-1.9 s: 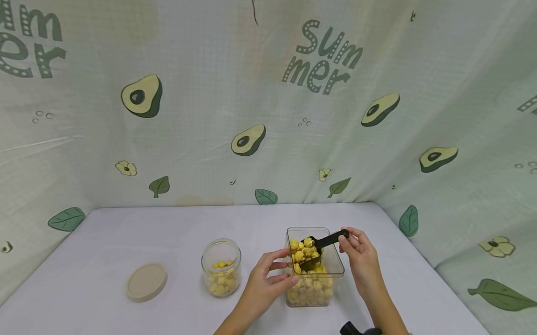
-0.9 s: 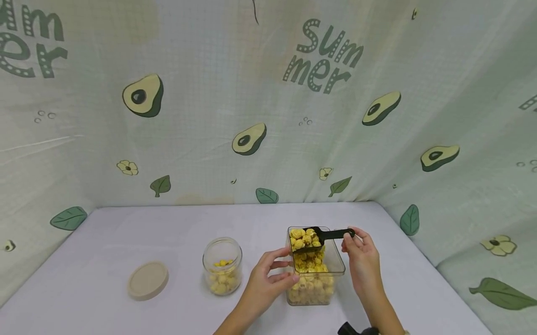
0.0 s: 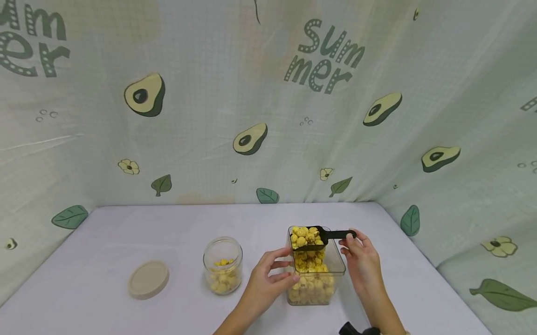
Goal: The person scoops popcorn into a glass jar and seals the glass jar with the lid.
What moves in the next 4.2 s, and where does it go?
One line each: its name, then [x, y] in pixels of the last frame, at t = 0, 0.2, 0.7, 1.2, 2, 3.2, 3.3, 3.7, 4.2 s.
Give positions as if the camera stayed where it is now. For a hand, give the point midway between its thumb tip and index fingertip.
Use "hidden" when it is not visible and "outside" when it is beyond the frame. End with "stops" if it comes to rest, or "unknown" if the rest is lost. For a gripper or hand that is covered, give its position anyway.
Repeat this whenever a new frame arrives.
black plastic scoop: [321, 237] [322, 236] [326, 236] [321, 238] [330, 234] [329, 228] [329, 228] [322, 222] [306, 219]
left hand: [297, 264] [297, 264] [297, 265] [298, 265] [298, 266] [290, 266] [286, 266] [257, 262] [207, 256]
right hand: [353, 233] [355, 234] [359, 234] [352, 234] [362, 234] [363, 229] [363, 228] [358, 222] [337, 217]

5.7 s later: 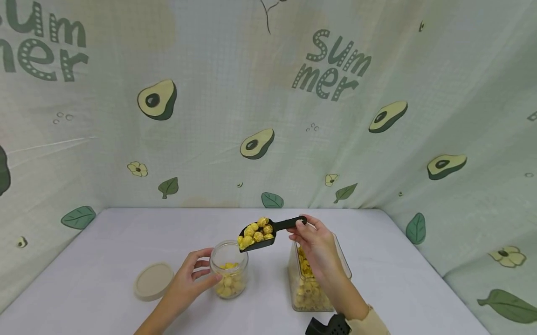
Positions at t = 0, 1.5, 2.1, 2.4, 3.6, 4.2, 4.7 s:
black plastic scoop: [271, 230] [261, 232] [264, 230] [269, 228] [314, 226] [331, 226] [341, 229]
right hand: [300, 221] [288, 219] [289, 218] [296, 216] [349, 220] [368, 222] [378, 225]

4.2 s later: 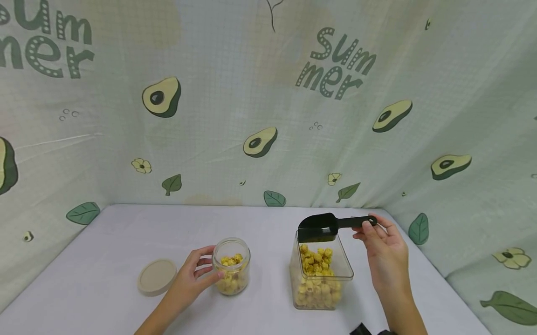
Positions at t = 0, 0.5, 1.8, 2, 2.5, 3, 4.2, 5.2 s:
black plastic scoop: [334, 225] [344, 227] [355, 229] [356, 230] [351, 238] [345, 248] [336, 257] [331, 261]
left hand: [219, 263] [220, 263] [278, 267] [290, 267] [301, 266] stops
right hand: [371, 221] [381, 224] [394, 226] [395, 226] [383, 226] [363, 231] [341, 243] [345, 245]

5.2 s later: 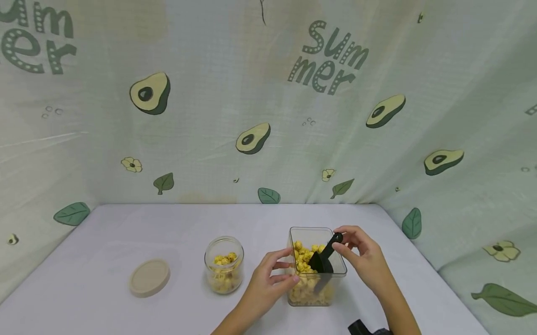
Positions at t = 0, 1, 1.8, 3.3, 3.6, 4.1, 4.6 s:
right hand: [339, 242] [332, 256] [342, 254] [351, 248] [355, 249] stops

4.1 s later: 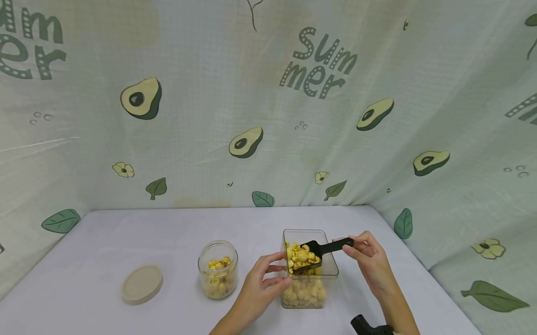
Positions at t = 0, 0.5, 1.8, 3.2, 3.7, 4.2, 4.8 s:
black plastic scoop: [319, 251] [317, 251] [316, 249] [320, 241] stops

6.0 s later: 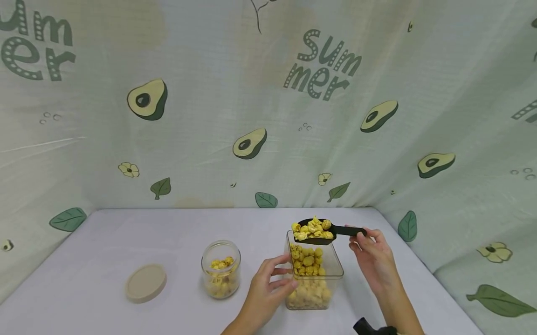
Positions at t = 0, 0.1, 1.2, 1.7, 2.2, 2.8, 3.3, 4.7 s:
black plastic scoop: [330, 231] [331, 230] [311, 221] [291, 218] [276, 223] [263, 228] [254, 234] [236, 239]
left hand: [296, 270] [295, 270] [212, 260] [205, 264] [211, 267] stops
right hand: [367, 236] [367, 235] [349, 223] [328, 219] [311, 221] [296, 222] [283, 225] [259, 228]

